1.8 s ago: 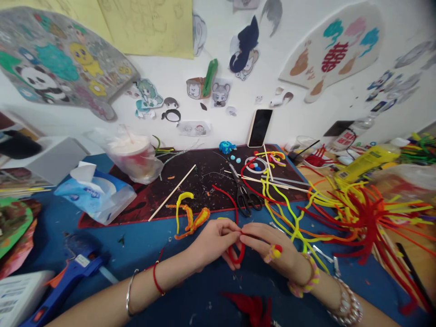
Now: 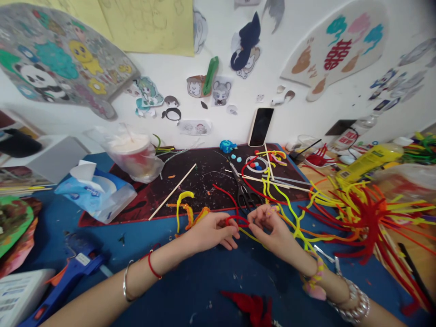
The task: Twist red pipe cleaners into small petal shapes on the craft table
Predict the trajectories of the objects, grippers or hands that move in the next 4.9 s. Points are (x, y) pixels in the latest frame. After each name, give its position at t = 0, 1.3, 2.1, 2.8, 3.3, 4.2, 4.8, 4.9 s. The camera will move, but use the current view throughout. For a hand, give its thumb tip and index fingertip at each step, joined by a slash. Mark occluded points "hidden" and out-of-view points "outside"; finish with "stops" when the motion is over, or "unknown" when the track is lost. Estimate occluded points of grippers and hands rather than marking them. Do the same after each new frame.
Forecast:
folded red pipe cleaner: (236, 220) (240, 216) (240, 222) (240, 221) (241, 223) (244, 234) (242, 238) (242, 238)
left hand: (242, 227)/(238, 230) (241, 227)/(238, 227) (244, 234)/(240, 237) (241, 225)/(234, 229) (241, 227)/(235, 231) (239, 227)/(246, 224) (239, 229)/(241, 218) (239, 228)/(241, 221)
right hand: (251, 225)/(260, 223) (245, 231)/(253, 227) (243, 237)/(248, 233) (242, 237)/(248, 228) (241, 240)/(248, 230) (248, 253)/(251, 240) (245, 258)/(247, 244) (244, 258)/(248, 244)

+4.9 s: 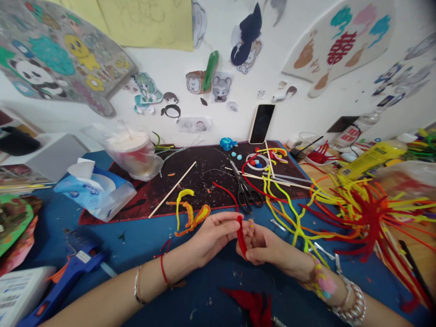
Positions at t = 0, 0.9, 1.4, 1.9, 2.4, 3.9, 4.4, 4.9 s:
folded red pipe cleaner: (242, 235) (236, 229) (238, 225) (239, 231) (237, 229) (243, 235) (244, 228) (245, 227)
left hand: (239, 226)/(241, 218) (234, 215)/(235, 213) (239, 215)/(241, 215) (237, 213)/(239, 222) (239, 218)/(241, 226) (242, 234)/(244, 245) (248, 237)/(247, 235) (244, 236)/(243, 242)
right hand: (244, 256)/(248, 241) (239, 240)/(240, 237) (238, 239)/(236, 250) (246, 236)/(240, 234) (249, 252)/(243, 247) (245, 233)/(244, 231) (249, 224)/(250, 228) (248, 225)/(250, 230)

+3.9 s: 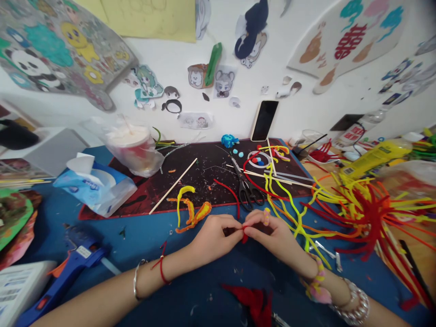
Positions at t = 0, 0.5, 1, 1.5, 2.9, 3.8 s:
folded red pipe cleaner: (245, 233) (245, 226) (246, 225) (249, 223) (239, 216) (228, 197)
black-handled scissors: (243, 181) (243, 181) (243, 181) (243, 181) (248, 193) (253, 201)
left hand: (243, 231)/(245, 243) (250, 235)/(248, 233) (246, 234)/(245, 240) (249, 226)/(252, 240) (243, 221)/(238, 221) (232, 202)/(230, 201)
right hand: (247, 231)/(245, 229) (251, 222)/(252, 225) (250, 223)/(251, 227) (252, 221)/(251, 224) (255, 208)/(270, 214) (282, 253)/(251, 228)

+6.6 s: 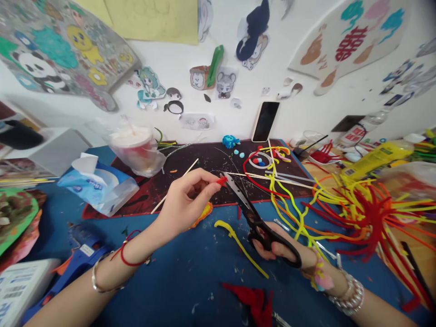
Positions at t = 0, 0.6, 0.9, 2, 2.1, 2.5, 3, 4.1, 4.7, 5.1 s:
folded red pipe cleaner: (222, 182) (227, 189) (232, 190) (228, 187) (227, 187) (235, 193) (239, 200) (240, 206) (240, 207) (236, 200)
black-handled scissors: (250, 225) (252, 229) (256, 232) (252, 229) (252, 229) (255, 233) (256, 230) (252, 225) (252, 222) (271, 190)
left hand: (218, 187)/(218, 187) (223, 194)/(224, 198) (228, 195)/(231, 193) (226, 185)/(227, 194) (226, 185)/(228, 197) (231, 195)/(233, 201) (235, 201)/(234, 202) (238, 207)/(233, 213) (239, 205)/(236, 209) (235, 203)/(233, 204)

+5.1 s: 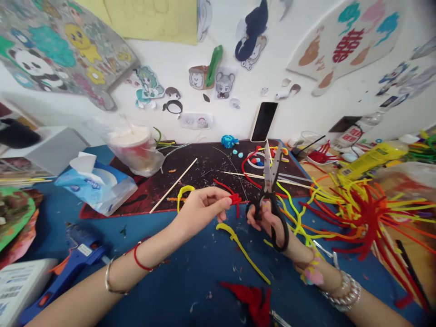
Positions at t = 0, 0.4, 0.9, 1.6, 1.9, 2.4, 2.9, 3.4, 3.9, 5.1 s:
folded red pipe cleaner: (234, 199) (235, 204) (241, 222) (245, 221) (236, 209) (228, 200) (233, 204) (237, 211) (236, 212) (244, 217)
short red pipe cleaner: (228, 187) (228, 187) (228, 187) (228, 187) (228, 187) (231, 193) (238, 205) (247, 222) (249, 219) hidden
black-handled scissors: (269, 189) (242, 183) stops
left hand: (233, 202)/(231, 203) (237, 209)/(237, 204) (246, 223)/(240, 224) (250, 230)/(257, 233) (241, 212)/(243, 224) (232, 203)/(233, 209) (238, 209)/(232, 207) (241, 214)/(234, 214) (242, 215)/(235, 214) (244, 222)/(241, 222)
right hand: (265, 210)/(255, 216) (255, 208)/(260, 191) (246, 231)/(241, 220) (249, 224)/(251, 243) (243, 229)/(247, 244) (246, 220)/(237, 216) (254, 229)/(248, 234) (254, 223)/(246, 221) (253, 220)/(242, 214) (251, 221)/(248, 215)

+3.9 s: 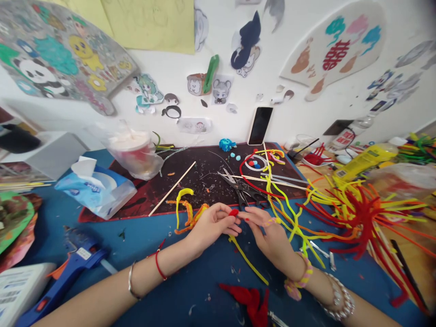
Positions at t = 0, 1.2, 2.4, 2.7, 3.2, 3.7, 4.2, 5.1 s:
folded red pipe cleaner: (234, 213) (241, 219) (237, 230) (237, 226) (236, 230) (232, 209) (239, 218) (237, 216)
short red pipe cleaner: (245, 220) hidden hidden hidden hidden (238, 211) (232, 210) (230, 206)
left hand: (239, 217)/(232, 215) (241, 223)/(239, 224) (242, 222)/(246, 231) (241, 220)/(245, 226) (242, 222)/(247, 228) (233, 211)/(237, 214) (241, 219)/(245, 222) (237, 215)/(241, 219)
right hand: (251, 221)/(240, 215) (248, 222)/(246, 216) (247, 225)/(239, 220) (248, 224)/(241, 216) (247, 224)/(240, 221) (250, 219)/(245, 214) (247, 224)/(242, 222) (254, 221)/(247, 208)

